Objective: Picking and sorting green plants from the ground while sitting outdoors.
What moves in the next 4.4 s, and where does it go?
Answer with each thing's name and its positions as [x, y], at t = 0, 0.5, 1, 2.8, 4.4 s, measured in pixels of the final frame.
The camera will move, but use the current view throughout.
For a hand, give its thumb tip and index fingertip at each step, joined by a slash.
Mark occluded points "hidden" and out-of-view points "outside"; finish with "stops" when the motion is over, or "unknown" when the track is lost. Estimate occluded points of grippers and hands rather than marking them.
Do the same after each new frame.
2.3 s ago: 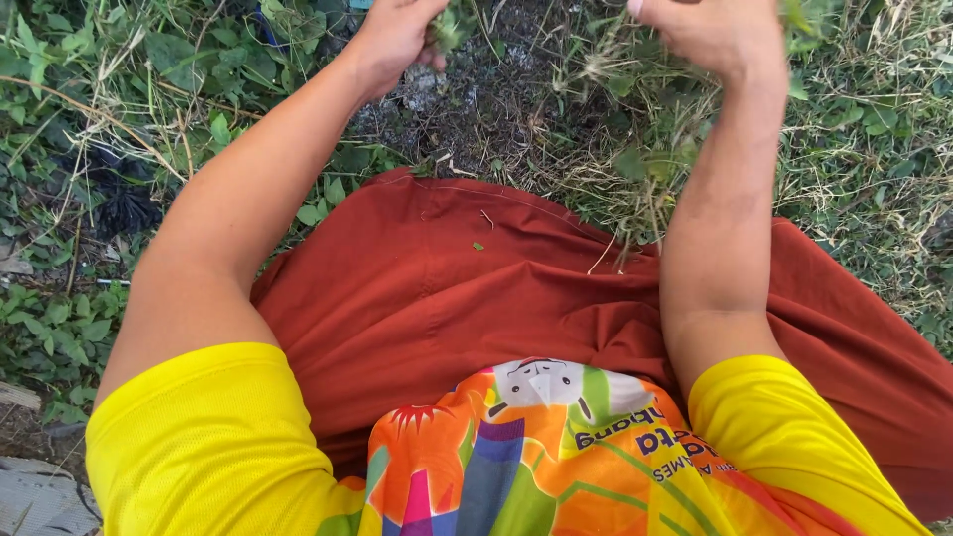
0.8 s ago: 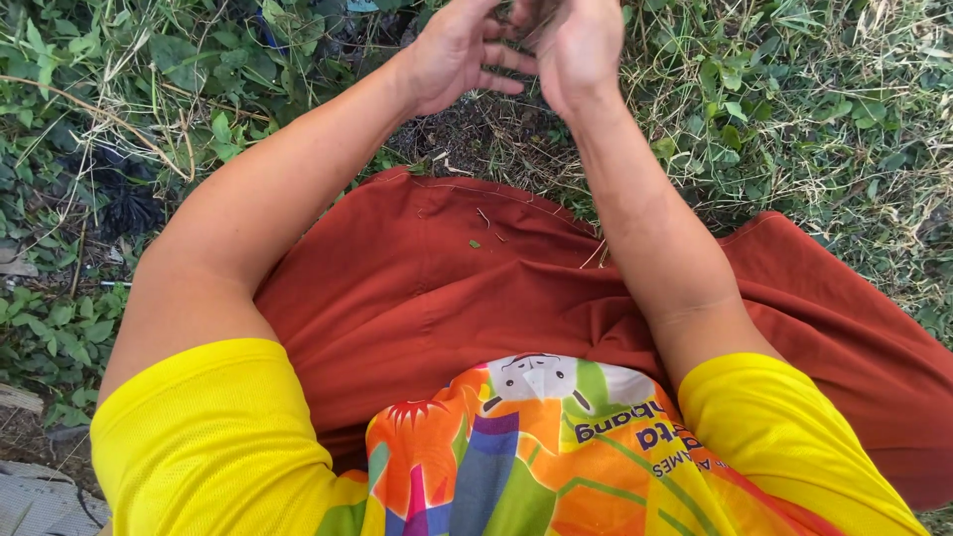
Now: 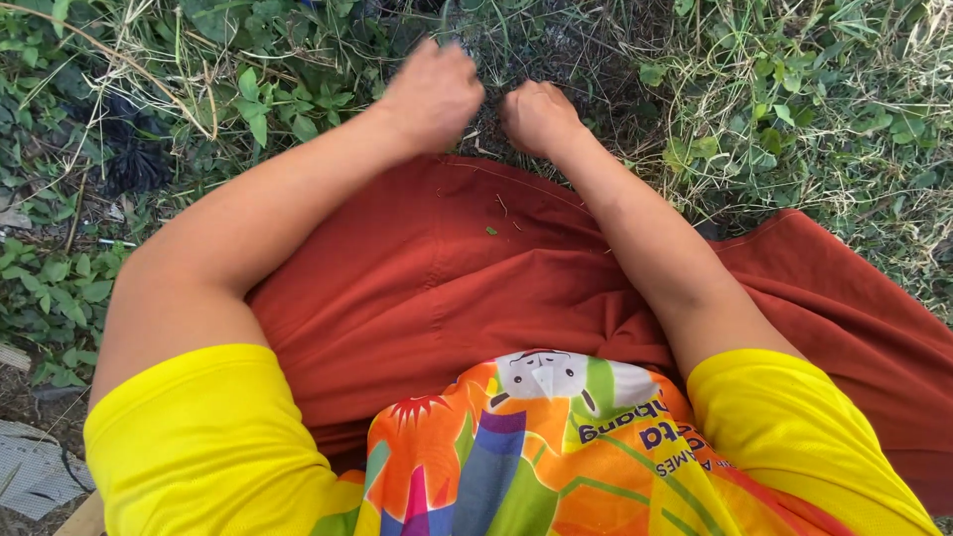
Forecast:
grass tuft with pale roots: [484, 52] [494, 73] hidden [473, 15] hidden
left hand: [454, 110]/[455, 98] [464, 123]/[464, 124] [453, 148]/[460, 146] outside/[554, 44] unknown
right hand: [512, 122]/[517, 123] [509, 139]/[519, 136] [439, 21]/[442, 18] [609, 8]/[602, 17] [573, 28]/[606, 6]

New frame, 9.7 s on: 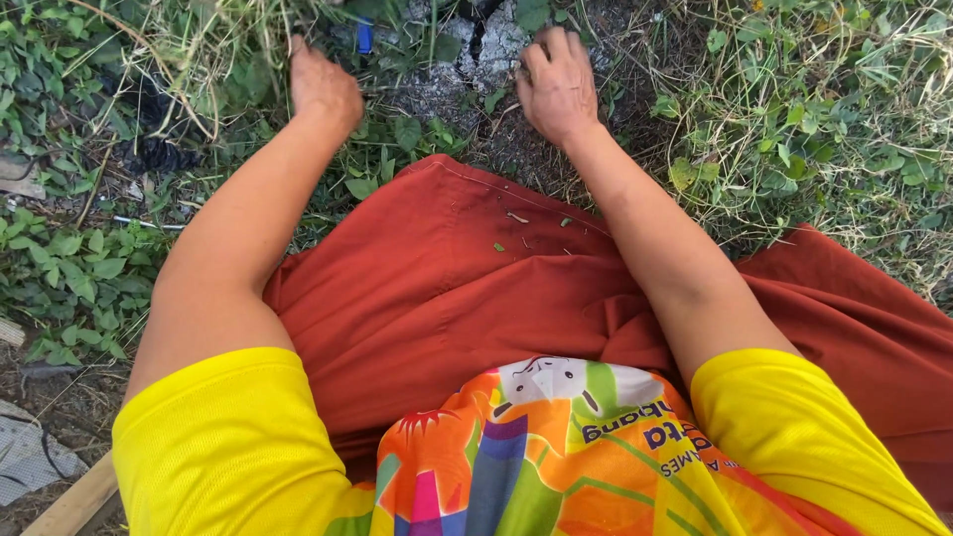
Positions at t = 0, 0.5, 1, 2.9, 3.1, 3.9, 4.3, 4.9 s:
handful of thin green weeds: hidden [426, 99] [413, 93] [375, 100] [373, 82] [387, 98] [422, 84] [415, 109]
left hand: [356, 87]/[335, 82] [451, 72]/[445, 56] [409, 70]/[406, 63] [361, 11]/outside [382, 31]/[359, 2] [401, 79]/[376, 64] [431, 101]/[411, 73] [408, 120]/[376, 121]
right hand: [515, 81]/[523, 69] [479, 82]/[481, 66] [428, 76]/[426, 57] [429, 68]/[411, 25] [443, 20]/outside [419, 49]/[415, 39] [445, 84]/[449, 72] [452, 126]/[450, 73]

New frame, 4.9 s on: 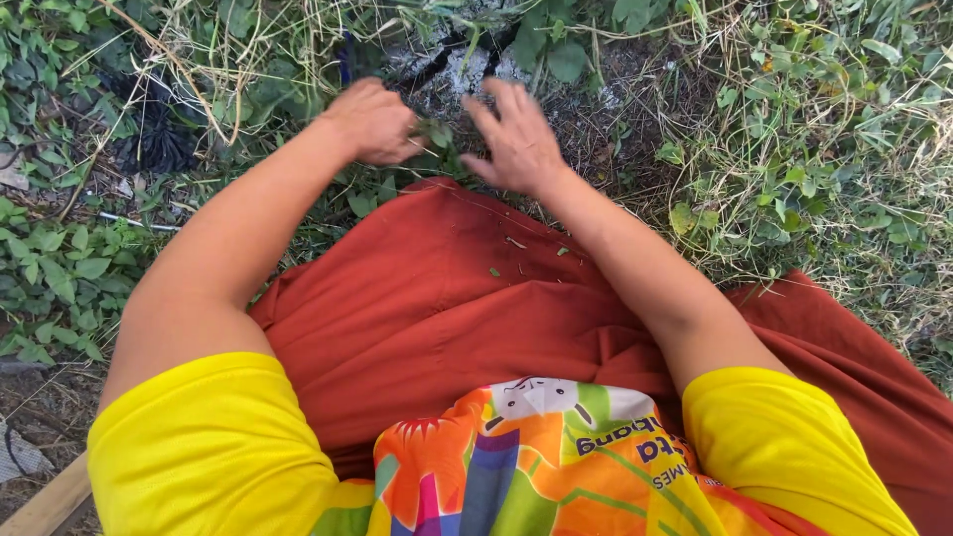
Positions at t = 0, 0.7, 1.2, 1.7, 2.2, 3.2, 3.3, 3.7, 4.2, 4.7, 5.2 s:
tangle of leafy vines and dry grass: [740, 182] [740, 182] [740, 182] [743, 170] [769, 159] [763, 169] stops
handful of thin green weeds: [429, 134] [522, 107] [504, 98] [227, 13] hidden hidden hidden hidden hidden hidden hidden
left hand: [421, 143]/[388, 142] [475, 148]/[523, 65] [503, 139]/[497, 139] [282, 18]/[269, 18] [498, 46]/[498, 45] [522, 86]/[542, 74] [523, 95]/[539, 86] [510, 78]/[531, 59] [584, 168]/[591, 142] [570, 77]/[566, 110] [599, 83]/[568, 119]
right hand: [465, 155]/[469, 105] [476, 173]/[483, 176] [438, 218]/[427, 181] [633, 116]/[652, 105] [680, 107]/[701, 68] [536, 98]/[537, 116] [534, 117]/[532, 140] [517, 124]/[523, 146] [673, 58]/[676, 98] [564, 154]/[563, 163] [543, 152]/[549, 181]

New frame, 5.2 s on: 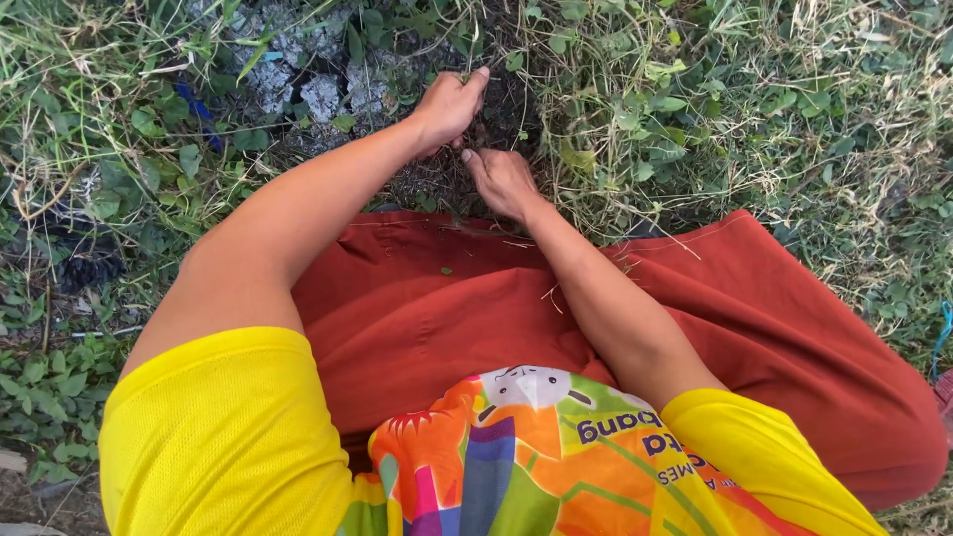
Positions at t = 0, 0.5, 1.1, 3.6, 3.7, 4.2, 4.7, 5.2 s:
small bunch of grass stems: [476, 77] [481, 79] [482, 161] [347, 25] hidden hidden hidden hidden
leafy vine stem: hidden hidden hidden hidden hidden [439, 50] [458, 50] [464, 97]
left hand: [486, 69]/[472, 113] [489, 88]/[471, 96] [486, 151]/[495, 155] [370, 53]/[362, 42] [414, 98]/[400, 71] [450, 115]/[427, 93] [442, 108]/[434, 105] [446, 154]/[434, 158]
right hand: [465, 151]/[484, 175] [443, 147]/[456, 160] [486, 105]/[500, 136] [473, 88]/[462, 76] [471, 87]/[457, 73] [447, 79]/[435, 73] [451, 106]/[463, 85] [454, 166]/[469, 164]

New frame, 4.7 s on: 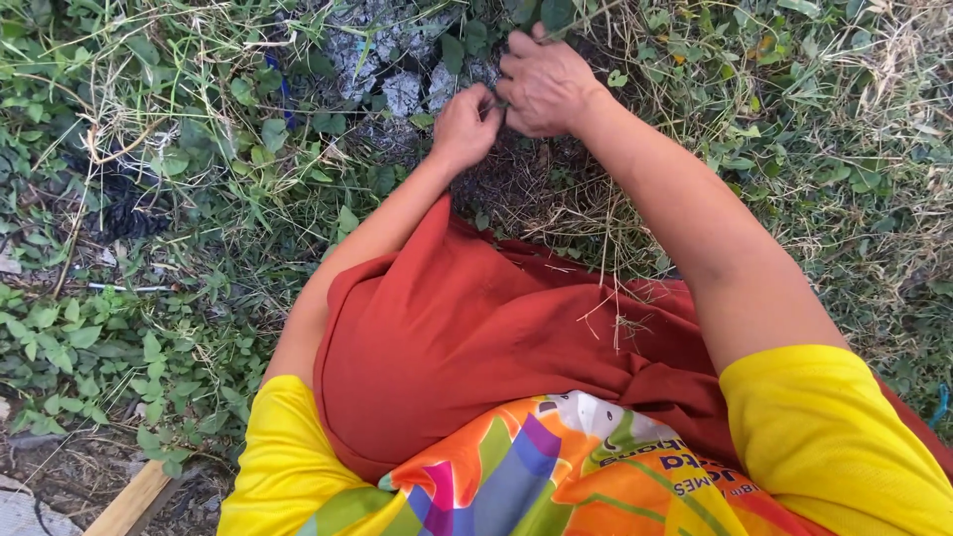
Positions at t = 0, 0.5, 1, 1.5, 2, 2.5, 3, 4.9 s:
leafy vine stem: [529, 60] [529, 106] [565, 38] hidden hidden hidden hidden hidden
leafy weed sprig: hidden hidden hidden hidden [400, 145] [301, 113] hidden hidden
left hand: [497, 113]/[489, 108] [499, 158]/[485, 159] [445, 19]/[459, 36] [142, 10]/[73, 7] [435, 102]/[433, 90] [396, 82]/[385, 91] [150, 27]/[55, 53] [493, 158]/[485, 127]
right hand: [509, 112]/[525, 95] [503, 172]/[520, 172] [530, 37]/[533, 41] [383, 34]/[388, 41] [424, 168]/[428, 160] [486, 55]/[487, 61] [482, 123]/[459, 97] [303, 71]/[326, 52]

